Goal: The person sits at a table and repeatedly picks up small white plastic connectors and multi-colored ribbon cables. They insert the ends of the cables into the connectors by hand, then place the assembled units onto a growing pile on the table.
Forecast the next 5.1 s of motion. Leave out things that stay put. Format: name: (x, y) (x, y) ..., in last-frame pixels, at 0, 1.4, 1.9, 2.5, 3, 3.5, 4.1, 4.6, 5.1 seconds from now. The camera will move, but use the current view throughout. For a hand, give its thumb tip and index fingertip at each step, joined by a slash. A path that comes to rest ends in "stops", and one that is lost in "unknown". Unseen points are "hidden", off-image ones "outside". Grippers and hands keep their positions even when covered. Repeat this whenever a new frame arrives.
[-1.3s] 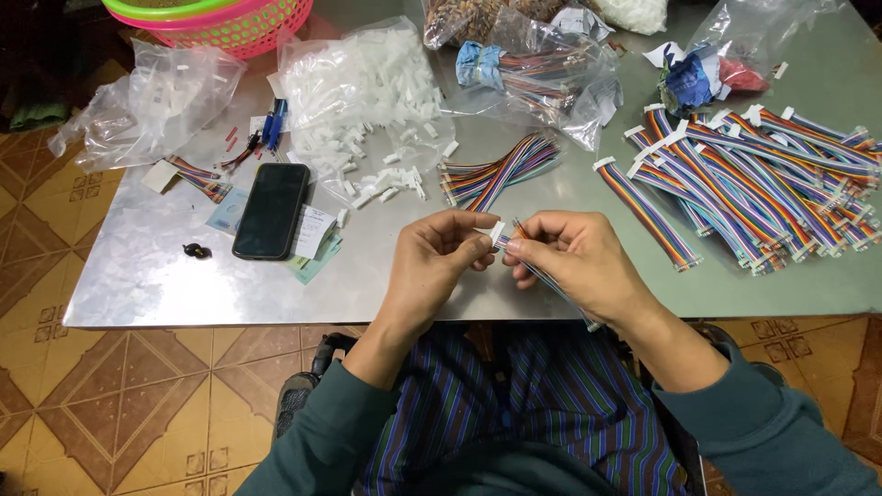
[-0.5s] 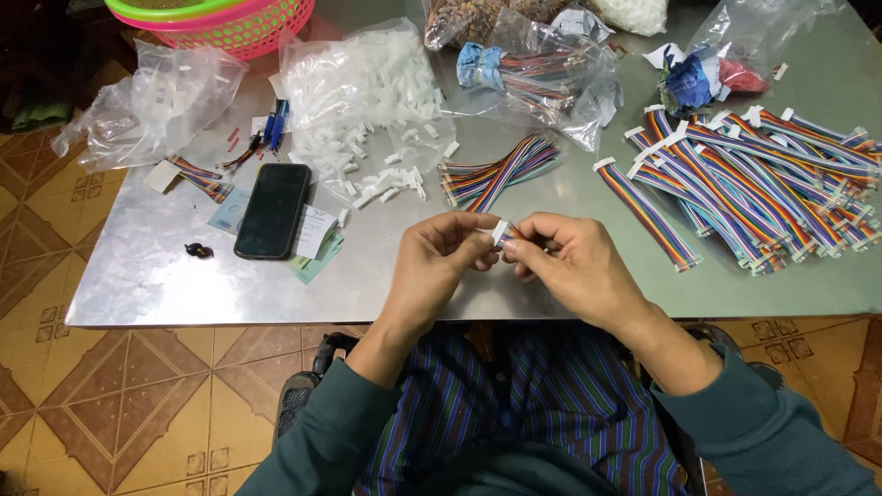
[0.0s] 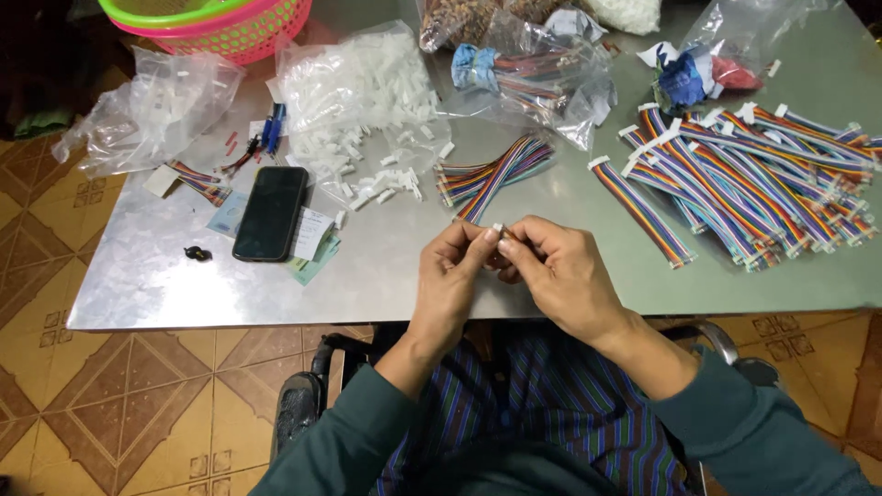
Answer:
rainbow ribbon cable with white connectors: (513, 256) (531, 249) (532, 235) (497, 217) (538, 236) (540, 285) (532, 319) (544, 308) (552, 296)
left hand: (492, 229)/(496, 244) (536, 268)/(530, 250) (543, 299)/(533, 304) (520, 277)/(513, 281) (542, 309)/(537, 313) (519, 254)/(489, 229) (501, 246)/(495, 253) (495, 247)/(487, 236) (485, 240)/(490, 235)
right hand: (502, 241)/(496, 256) (508, 205)/(510, 213) (521, 190)/(515, 197) (502, 264)/(508, 262) (539, 211)/(546, 211) (522, 233)/(530, 236) (499, 270)/(501, 270) (511, 238)/(509, 239) (514, 237)/(511, 238)

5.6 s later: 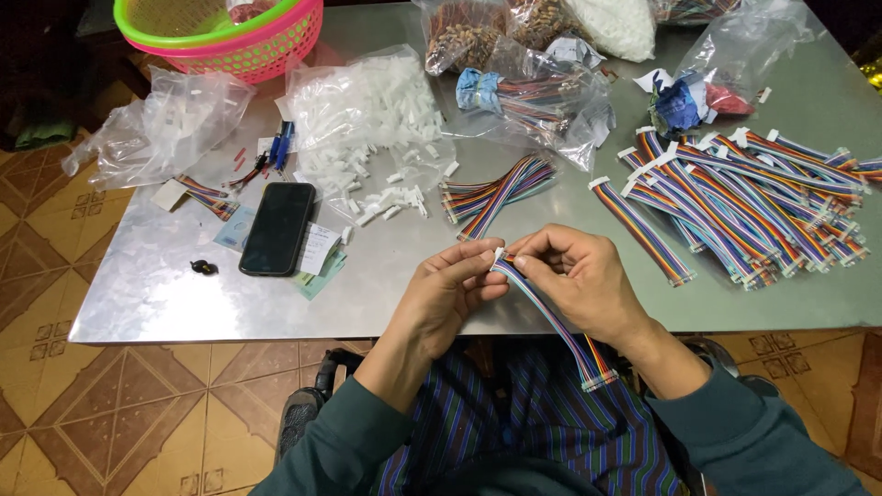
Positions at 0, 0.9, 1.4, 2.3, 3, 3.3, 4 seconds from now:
rainbow ribbon cable with white connectors: (557, 317) (558, 318) (536, 288) (530, 281) (543, 289) (579, 272) (587, 277)
left hand: (491, 256)/(500, 245) (503, 264)/(504, 247) (495, 259)/(497, 242) (502, 258)/(501, 243) (490, 255)/(483, 234) (486, 240)/(465, 215) (464, 237)/(471, 226)
right hand: (515, 258)/(515, 262) (527, 263)/(523, 268) (518, 256)/(506, 263) (520, 255)/(510, 259) (516, 270)/(514, 273) (561, 246)/(559, 253) (567, 254)/(561, 258)

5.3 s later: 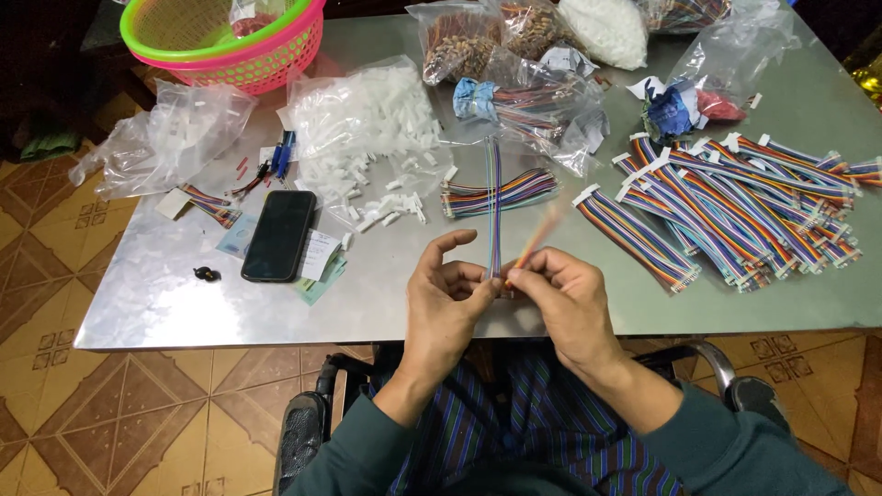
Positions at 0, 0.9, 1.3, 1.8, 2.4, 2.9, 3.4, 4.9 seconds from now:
rainbow ribbon cable with split strands: (500, 227) (539, 259) (566, 276) (545, 336) (546, 342) (537, 309) (548, 300) (540, 272)
left hand: (500, 284)/(477, 233) (520, 320)/(506, 242) (543, 334)/(534, 254) (525, 270)/(519, 265) (524, 277)/(514, 283) (498, 255)/(498, 269) (406, 240)/(403, 235) (488, 246)/(497, 232)
right hand: (507, 269)/(505, 276) (515, 259)/(522, 262) (560, 231)/(559, 232) (502, 283)/(513, 290) (506, 296)/(509, 300) (498, 273)/(498, 279) (515, 264)/(515, 267) (510, 266)/(513, 273)

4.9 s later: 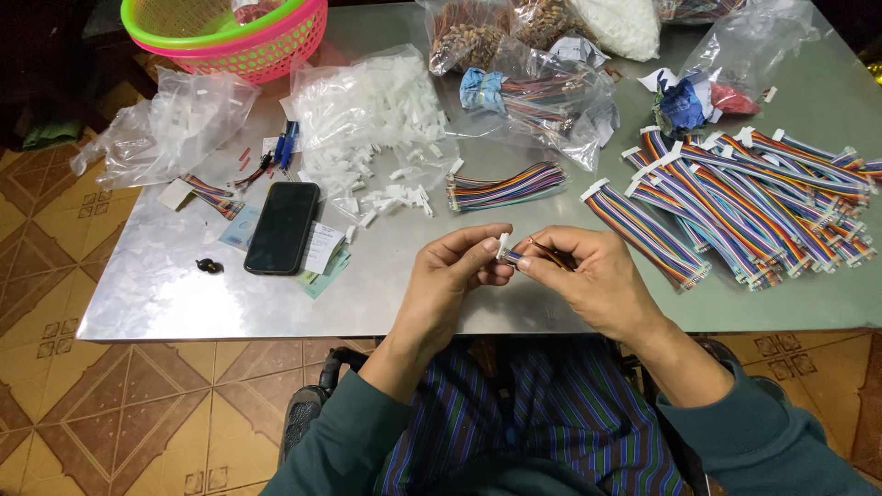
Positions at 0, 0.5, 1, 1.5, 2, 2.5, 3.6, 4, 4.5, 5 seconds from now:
left hand: (496, 241)/(505, 227) (498, 245)/(507, 232) (496, 242)/(505, 232) (498, 243)/(507, 232) (484, 254)/(488, 241) (516, 250)/(513, 250) (480, 257)/(467, 239) (492, 243)/(492, 241) (492, 238)/(499, 229) (496, 237)/(503, 228)
right hand: (518, 262)/(520, 269) (523, 261)/(524, 274) (516, 262)/(519, 275) (524, 262)/(523, 274) (518, 264)/(516, 269) (513, 258)/(511, 265) (533, 244)/(532, 249) (523, 251)/(523, 258) stops

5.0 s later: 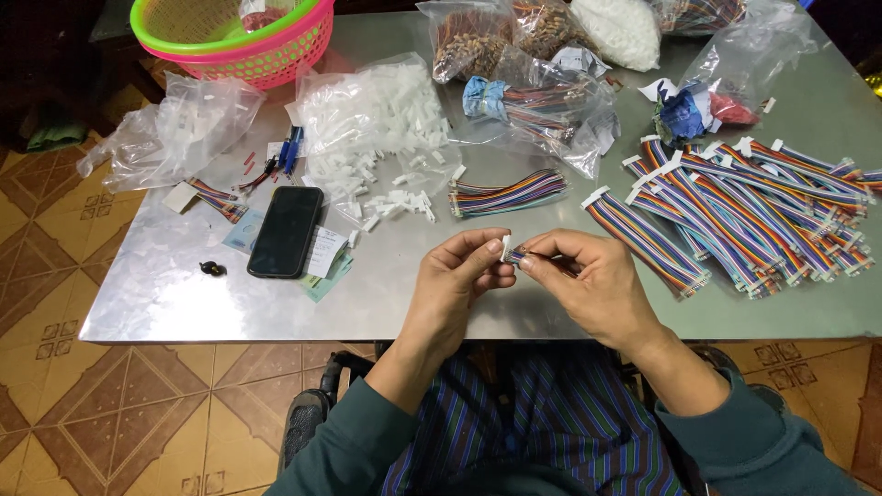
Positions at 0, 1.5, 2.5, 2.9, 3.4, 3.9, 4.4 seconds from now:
rainbow ribbon cable with split strands: (551, 270) (550, 272) (544, 275) (545, 274) (539, 278) (567, 289) (515, 254)
small white plastic connector: (506, 248) (507, 256) (504, 255) (507, 253) (509, 256) (546, 219) (507, 173)
left hand: (499, 242)/(506, 234) (502, 263)/(508, 242) (500, 262)/(503, 244) (500, 253)/(505, 242) (503, 254)/(509, 270) (534, 269)/(535, 260) (542, 310)/(540, 324)
right hand: (521, 259)/(521, 269) (527, 259)/(521, 269) (522, 270)/(516, 275) (523, 268)/(517, 274) (513, 269)/(503, 280) (544, 232)/(540, 239) (528, 299)/(530, 303)

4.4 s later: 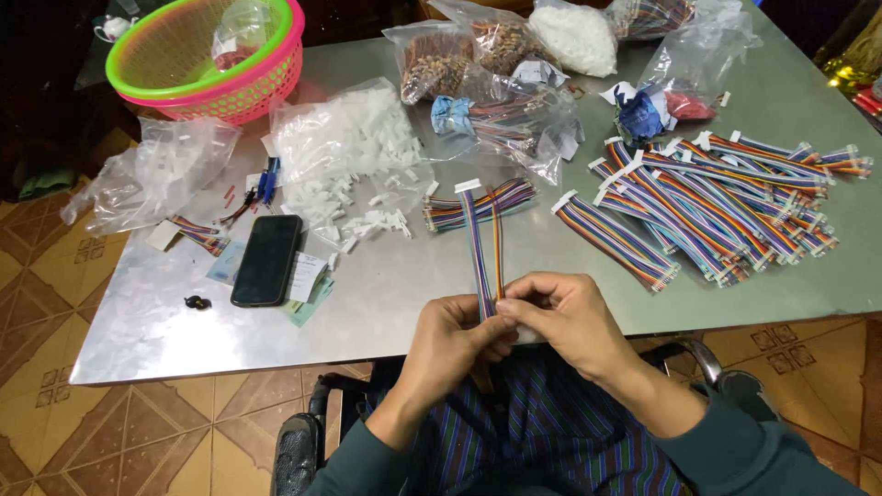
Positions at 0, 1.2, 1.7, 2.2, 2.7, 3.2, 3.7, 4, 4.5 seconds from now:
rainbow ribbon cable with split strands: (482, 262) (518, 354) (536, 338) (538, 337) (539, 337) (550, 338) (538, 346) (530, 320) (505, 296)
small white plastic connector: (467, 186) hidden hidden (477, 271) stops
left hand: (512, 314)/(512, 327) (499, 283)/(485, 254) (483, 281)/(480, 274) (472, 268)/(481, 259) (473, 268)/(480, 260) (487, 279)/(485, 258) stops
right hand: (498, 305)/(500, 308) (490, 294)/(488, 296) (493, 277)/(493, 280) (494, 278)/(494, 282) (494, 277)/(492, 282) (499, 274)/(501, 282) (494, 278)/(491, 283) (504, 271)/(491, 279) (496, 271)/(488, 284)

